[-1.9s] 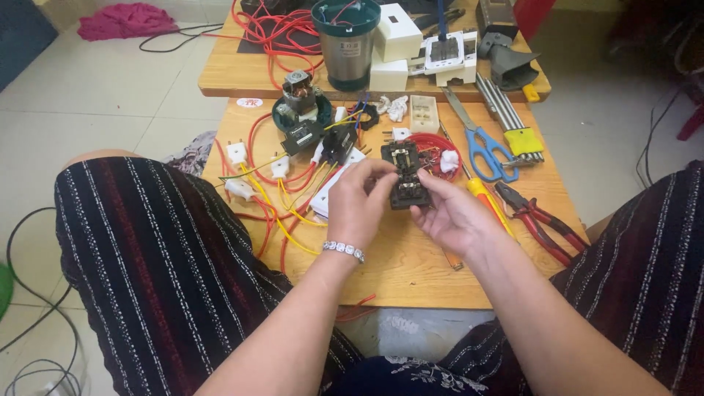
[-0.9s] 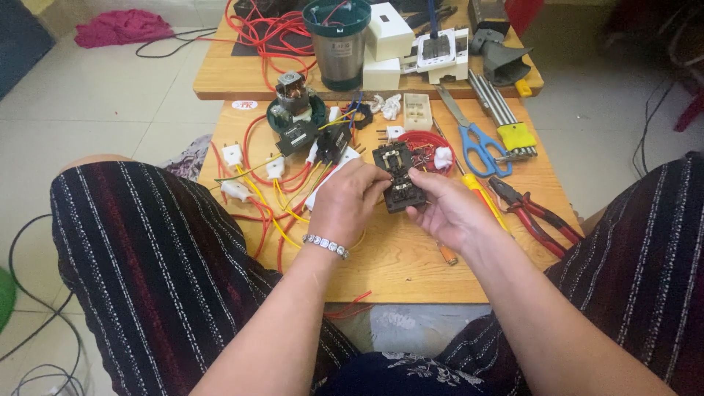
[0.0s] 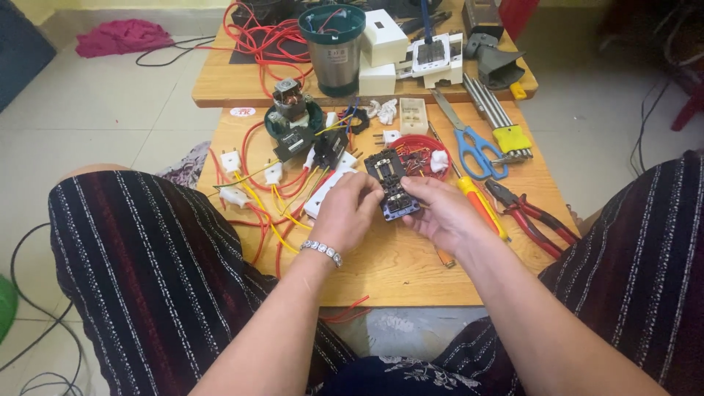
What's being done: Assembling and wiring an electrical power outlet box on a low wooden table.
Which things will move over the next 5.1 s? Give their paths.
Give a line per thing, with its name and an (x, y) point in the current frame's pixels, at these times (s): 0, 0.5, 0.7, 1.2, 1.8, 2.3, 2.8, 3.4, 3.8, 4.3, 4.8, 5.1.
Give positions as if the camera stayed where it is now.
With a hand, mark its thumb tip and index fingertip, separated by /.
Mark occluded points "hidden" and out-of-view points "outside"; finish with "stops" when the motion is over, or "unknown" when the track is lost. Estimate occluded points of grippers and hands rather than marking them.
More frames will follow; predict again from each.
black outlet base with metal contacts: (392, 185) (391, 185) (391, 182) (391, 182) (391, 184) (390, 178) (387, 175) (389, 173) (388, 173) (369, 166) stops
thin orange screwdriver: (443, 255) (443, 255) (443, 255) (443, 255) (443, 255) (443, 255) (443, 255) (443, 255) (443, 255) (443, 255) (404, 192) (395, 194)
left hand: (380, 193)/(378, 196) (380, 192)/(380, 198) (382, 189)/(379, 189) (380, 189)/(377, 191) (370, 182)/(377, 182) (377, 182)/(364, 179) (381, 180)/(379, 184) (378, 179)/(381, 180) (384, 182)/(381, 180) (369, 174)/(367, 169) (373, 183)/(368, 171) (376, 184)/(372, 170)
right hand: (401, 180)/(406, 181) (400, 178)/(407, 181) (403, 176)/(407, 181) (401, 176)/(406, 179) (402, 177)/(405, 182) (403, 175)/(407, 175) (400, 173)/(407, 169) (404, 170)/(409, 168) (404, 173)/(408, 168) (427, 178)/(433, 179) (426, 213)/(423, 207) (426, 206)/(421, 202)

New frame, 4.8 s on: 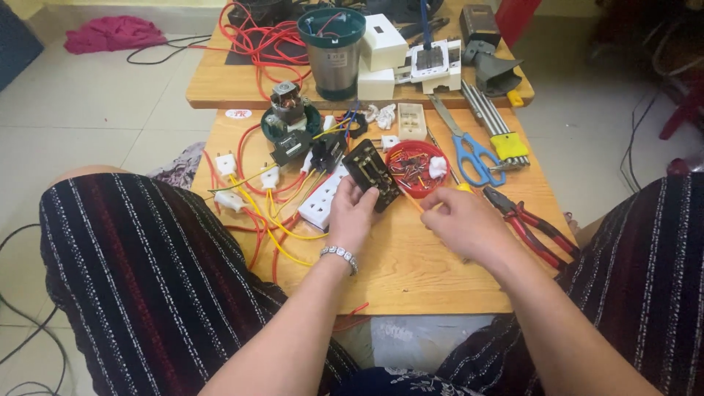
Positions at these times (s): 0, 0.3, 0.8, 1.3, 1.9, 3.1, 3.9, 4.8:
right hand: (429, 221)/(425, 215) (429, 215)/(423, 211) (419, 218)/(416, 215) (420, 213)/(419, 213) (420, 224)/(429, 209) (422, 216)/(425, 217) (426, 214)/(420, 228) (421, 223)/(412, 212)

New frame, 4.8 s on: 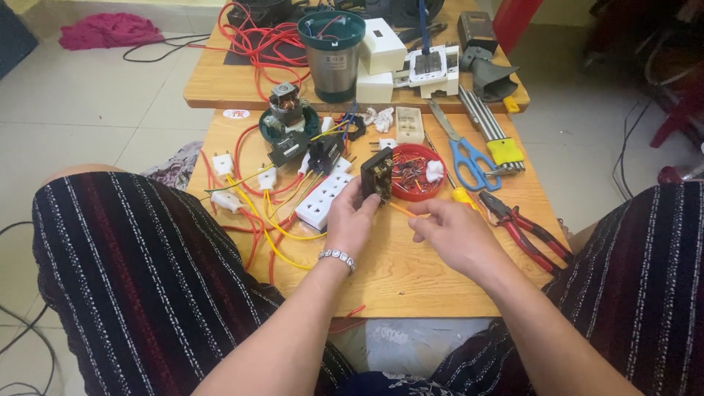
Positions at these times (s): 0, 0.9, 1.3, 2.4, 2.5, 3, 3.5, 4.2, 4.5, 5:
thin orange screwdriver: (409, 215) (402, 215) (402, 214) (405, 214) (411, 221) (418, 230) (419, 229) (397, 216) (398, 218) (420, 236)
right hand: (418, 226)/(410, 215) (412, 224)/(405, 216) (414, 224)/(406, 215) (414, 214)/(405, 215) (415, 213)/(405, 216) (410, 214)/(398, 219) (412, 216)/(399, 219) (403, 219)/(404, 233) (403, 214)/(395, 227) (401, 216)/(391, 227)

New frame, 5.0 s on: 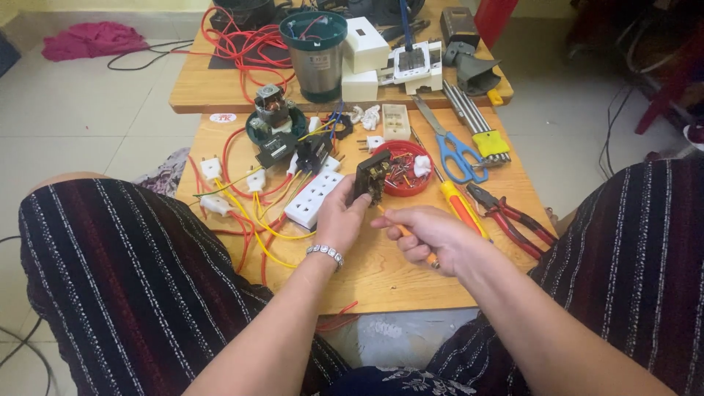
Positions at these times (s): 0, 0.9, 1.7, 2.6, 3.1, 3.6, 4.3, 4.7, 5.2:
black outlet base with metal contacts: (373, 178) (360, 168) (377, 180) (373, 184) (381, 182) (393, 170) (389, 172) (395, 162) (399, 160)
thin orange screwdriver: (406, 232) (400, 218) hidden hidden hidden (401, 216) hidden hidden hidden
left hand: (366, 199)/(371, 181) (369, 181)/(362, 168) (382, 194)/(374, 182) (384, 196)/(374, 185) (385, 181)/(381, 181) (386, 192)/(388, 173) (391, 212)/(386, 204) (388, 198)/(392, 199) (383, 195)/(379, 197)
right hand: (386, 213)/(378, 225) (407, 234)/(401, 225) (402, 184)/(402, 188) (400, 191)/(394, 196) (405, 181)/(402, 186) (420, 169)/(415, 180) (414, 171)/(412, 179) (417, 173)/(410, 181) (415, 180)/(405, 185)

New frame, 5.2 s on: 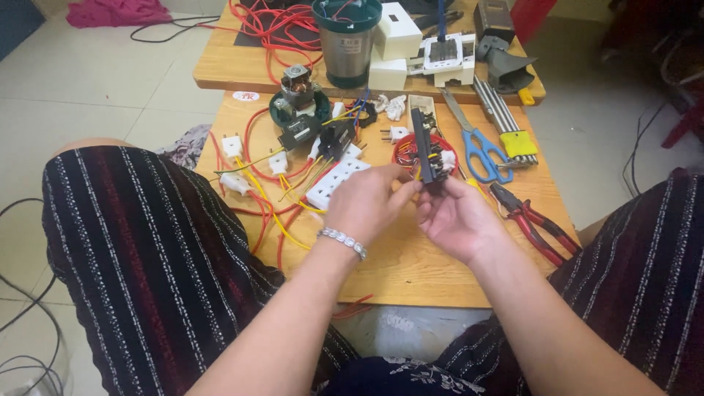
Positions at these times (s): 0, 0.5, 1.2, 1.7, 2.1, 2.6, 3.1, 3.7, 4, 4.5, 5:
black outlet base with metal contacts: (427, 151) (423, 160) (397, 166) (399, 168) (401, 167) (407, 170) (430, 153) (379, 164) (381, 179) (413, 192) (405, 197)
cream outlet cover: (422, 108) (422, 108) (422, 108) (422, 108) (422, 108) (422, 108) (422, 108) (422, 108) (422, 108) (422, 108) (462, 114)
white power strip: (337, 183) (337, 183) (337, 183) (349, 176) (350, 170) (354, 148) (361, 170) (340, 192) stops
white plug with yellow cord: (278, 164) (291, 170) (297, 176) stops
left hand: (411, 185)/(406, 186) (420, 217)/(401, 227) (374, 152)/(376, 164) (357, 190)/(341, 168) (349, 193)/(340, 157) (363, 151)/(337, 145) (361, 188)/(364, 157) (386, 161)/(359, 150) (390, 171)/(369, 161) (429, 191)/(404, 177) (420, 199)/(398, 182)
right hand: (442, 172)/(431, 177) (438, 176)/(432, 183) (418, 171)/(421, 175) (418, 173)/(419, 174) (420, 174)/(421, 172) (425, 174)/(427, 178) (452, 156)/(447, 167) (410, 170)/(405, 169) (425, 171)/(424, 159) (436, 159)/(436, 143) (460, 145)/(472, 132)

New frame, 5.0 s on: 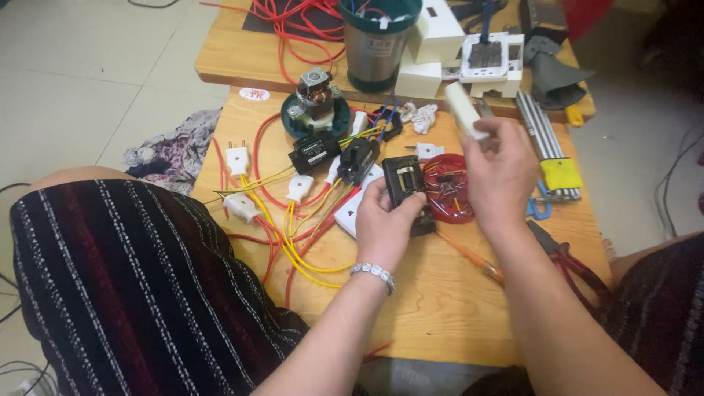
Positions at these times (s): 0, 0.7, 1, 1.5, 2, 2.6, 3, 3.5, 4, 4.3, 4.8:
black outlet base with metal contacts: (408, 196) (384, 198) (381, 196) (378, 176) (392, 171) (413, 209) (408, 195) (392, 185) (380, 175) (388, 179) (385, 181)
cream outlet cover: (466, 112) (437, 174) (426, 182) (429, 179) (437, 169) (447, 165) (452, 148) (449, 164) (429, 175) (409, 183) (403, 186)
left hand: (423, 198)/(401, 181) (371, 175)/(372, 176) (361, 174)/(365, 175) (360, 158)/(357, 150) (393, 170)/(358, 153) (419, 177)/(423, 165) (402, 186)/(402, 177) (378, 169)/(380, 163) (368, 165)/(365, 156) (384, 167)/(382, 157) (385, 164)/(387, 158)
right hand: (464, 141)/(477, 127) (433, 190)/(441, 167) (419, 196)/(427, 171) (436, 181)/(439, 176) (455, 165)/(447, 167) (462, 159)/(456, 162) (455, 160)/(454, 145) (463, 150)/(441, 154) (423, 168)/(433, 171) (389, 186)/(419, 175) (388, 194)/(423, 173)

